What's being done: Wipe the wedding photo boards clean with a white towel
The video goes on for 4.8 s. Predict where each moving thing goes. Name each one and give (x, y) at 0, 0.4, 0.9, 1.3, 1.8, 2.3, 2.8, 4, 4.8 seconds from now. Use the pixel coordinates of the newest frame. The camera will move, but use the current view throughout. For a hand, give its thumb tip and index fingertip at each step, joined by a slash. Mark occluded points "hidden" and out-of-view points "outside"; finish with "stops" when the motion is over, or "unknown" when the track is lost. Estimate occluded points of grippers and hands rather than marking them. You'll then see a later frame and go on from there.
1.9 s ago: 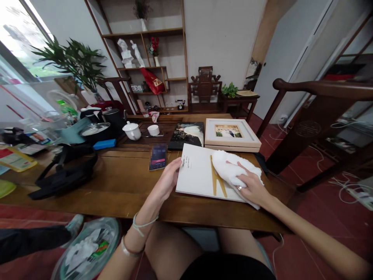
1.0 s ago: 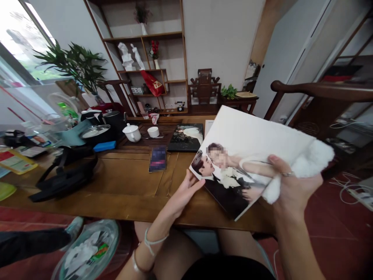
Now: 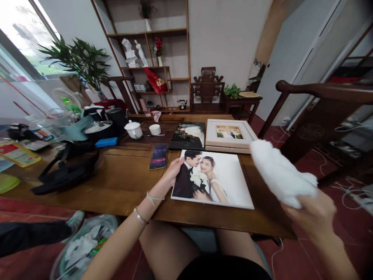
white towel: (281, 173) (247, 176) (244, 173) (243, 173) (244, 173) (236, 164) (232, 173) (232, 162) (231, 165)
left hand: (188, 157)/(188, 160) (190, 158)/(188, 161) (190, 173)/(186, 165) stops
right hand: (284, 194)/(300, 216) (243, 188)/(243, 198) (247, 188)/(242, 193) (247, 188)/(242, 193) (247, 188)/(243, 194) (235, 175)/(230, 179) (230, 190)/(221, 185) (229, 174)/(222, 171) (232, 179)/(223, 177)

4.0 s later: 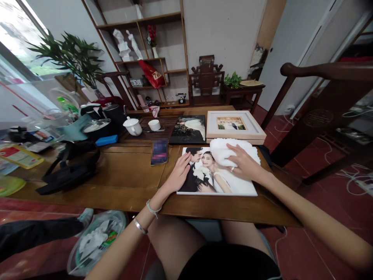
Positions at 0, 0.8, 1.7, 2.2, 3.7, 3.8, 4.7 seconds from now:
white towel: (234, 154) (234, 157) (229, 172) (225, 181) (209, 178) (207, 181) (244, 181)
white wedding portrait board: (216, 170) (215, 172) (214, 171) (214, 171) (214, 175) (213, 175) (153, 193)
left hand: (191, 166)/(194, 155) (192, 167)/(195, 155) (191, 167)/(195, 156) (192, 167)/(195, 156) (181, 160)/(182, 155) (181, 160)/(182, 156) (128, 195)/(124, 184)
right hand: (232, 167)/(225, 164) (235, 171)/(226, 170) (235, 189)/(229, 192) (232, 202)/(225, 204) (216, 201)/(205, 202) (220, 204)/(208, 205) unknown

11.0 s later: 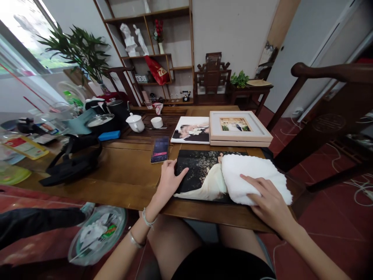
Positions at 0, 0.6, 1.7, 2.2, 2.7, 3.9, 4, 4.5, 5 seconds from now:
white towel: (254, 178) (259, 169) (254, 175) (253, 174) (253, 174) (244, 158) (244, 166) (243, 160) (237, 173)
left hand: (186, 168)/(181, 160) (187, 170)/(189, 160) stops
right hand: (257, 197)/(248, 200) (262, 187)/(260, 197) (261, 192)/(255, 198) (259, 191)/(253, 196) (260, 191)/(253, 196) (245, 174)/(233, 171) (246, 186)/(234, 183) (246, 177)/(234, 173) (241, 192)/(228, 187)

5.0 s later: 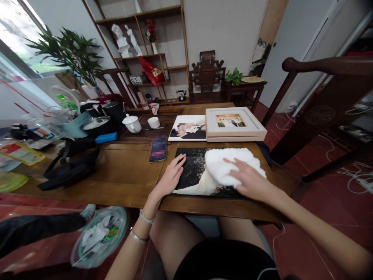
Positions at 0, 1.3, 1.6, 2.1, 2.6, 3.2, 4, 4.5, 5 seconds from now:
white towel: (233, 166) (214, 180) (223, 155) (210, 170) (206, 183) (190, 148) (213, 166) (220, 153) (241, 163)
right hand: (238, 185)/(225, 181) (216, 203)/(205, 197) (215, 169)/(207, 161) (200, 189)/(194, 181) (197, 204)/(191, 197) (182, 146)/(181, 145) (211, 189)/(201, 184) (213, 169)/(206, 164) (240, 179)/(230, 175)

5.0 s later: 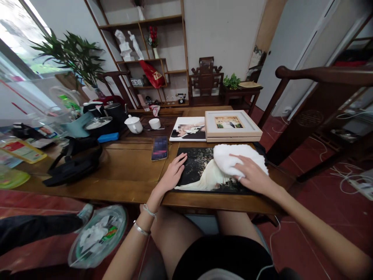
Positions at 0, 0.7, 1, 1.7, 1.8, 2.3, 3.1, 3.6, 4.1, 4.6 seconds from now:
white towel: (239, 160) (230, 152) (215, 163) (214, 164) (213, 171) (217, 157) (212, 171) (211, 156) (211, 174) (209, 180)
right hand: (237, 175)/(229, 171) (227, 166)/(218, 160) (213, 178)/(203, 173) (214, 183)/(205, 178) (216, 191)/(207, 188) (215, 174)/(206, 169) (206, 192)/(199, 186) (204, 171)/(196, 165) (201, 191)/(195, 185) (202, 202)/(194, 196)

